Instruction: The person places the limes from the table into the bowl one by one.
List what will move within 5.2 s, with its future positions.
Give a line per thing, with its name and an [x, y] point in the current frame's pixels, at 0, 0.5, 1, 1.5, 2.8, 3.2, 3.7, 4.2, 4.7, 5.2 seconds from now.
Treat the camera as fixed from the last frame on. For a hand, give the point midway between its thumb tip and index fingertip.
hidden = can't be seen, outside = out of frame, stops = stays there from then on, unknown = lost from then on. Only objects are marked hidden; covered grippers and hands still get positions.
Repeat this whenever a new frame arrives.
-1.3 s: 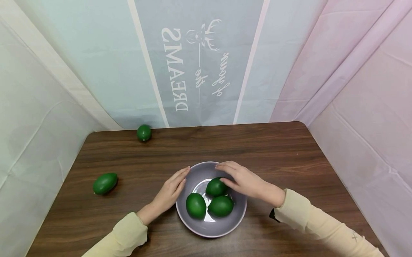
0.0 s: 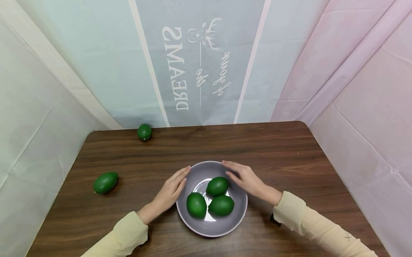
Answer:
left hand: [191, 176] [191, 175] [190, 175] [189, 175] [164, 171] [159, 170] [148, 167] [138, 165] [134, 166] [126, 168]

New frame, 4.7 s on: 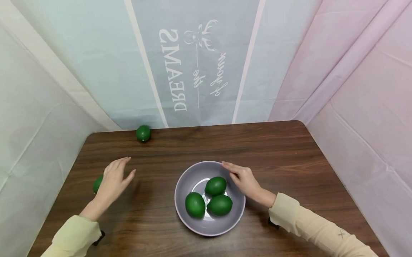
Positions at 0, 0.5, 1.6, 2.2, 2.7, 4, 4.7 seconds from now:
green lime: [102, 184] hidden [107, 183] [107, 182] [108, 182] [110, 181] [117, 179]
left hand: [133, 166] [125, 169] [118, 173] [115, 174] [114, 176] [115, 180] [123, 177]

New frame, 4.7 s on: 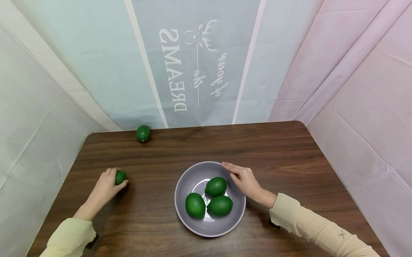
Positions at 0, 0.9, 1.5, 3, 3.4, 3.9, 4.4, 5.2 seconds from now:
green lime: [117, 179] [128, 177] [138, 178] [157, 180] [164, 179] [173, 177] [182, 177] [195, 182]
left hand: [123, 177] [135, 175] [146, 176] [167, 179] [173, 178] [183, 175] [192, 177] [205, 182]

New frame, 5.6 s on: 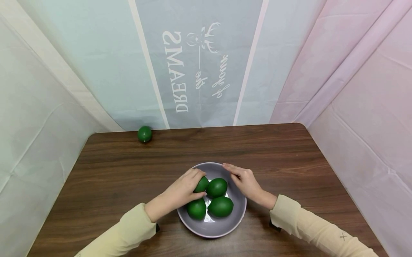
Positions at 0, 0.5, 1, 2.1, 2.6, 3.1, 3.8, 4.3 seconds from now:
green lime: [199, 186] [202, 188] [205, 193] [203, 190] stops
left hand: [209, 186] [211, 188] [210, 188] [198, 181] [190, 175] [182, 171] [173, 165] [169, 162]

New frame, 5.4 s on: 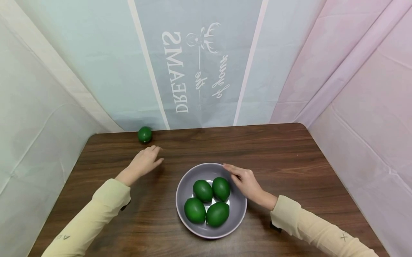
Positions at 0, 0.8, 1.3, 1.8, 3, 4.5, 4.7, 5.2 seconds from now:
left hand: [163, 155] [161, 149] [158, 144] [154, 139] [148, 133] stops

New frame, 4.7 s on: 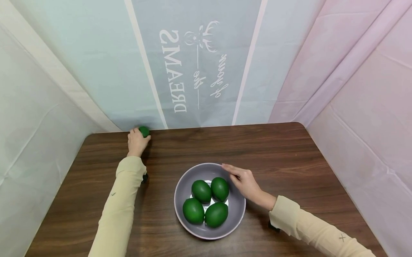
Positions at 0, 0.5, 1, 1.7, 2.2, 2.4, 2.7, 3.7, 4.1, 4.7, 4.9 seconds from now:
green lime: [143, 133] [145, 133] [149, 136] [153, 139] [154, 140] [155, 140] [157, 140] [161, 143] [163, 144] [165, 148] [166, 149]
left hand: [144, 132] [146, 133] [151, 136] [156, 140] [156, 140] [158, 140] [160, 140] [165, 143] [167, 145] [170, 148] [171, 149]

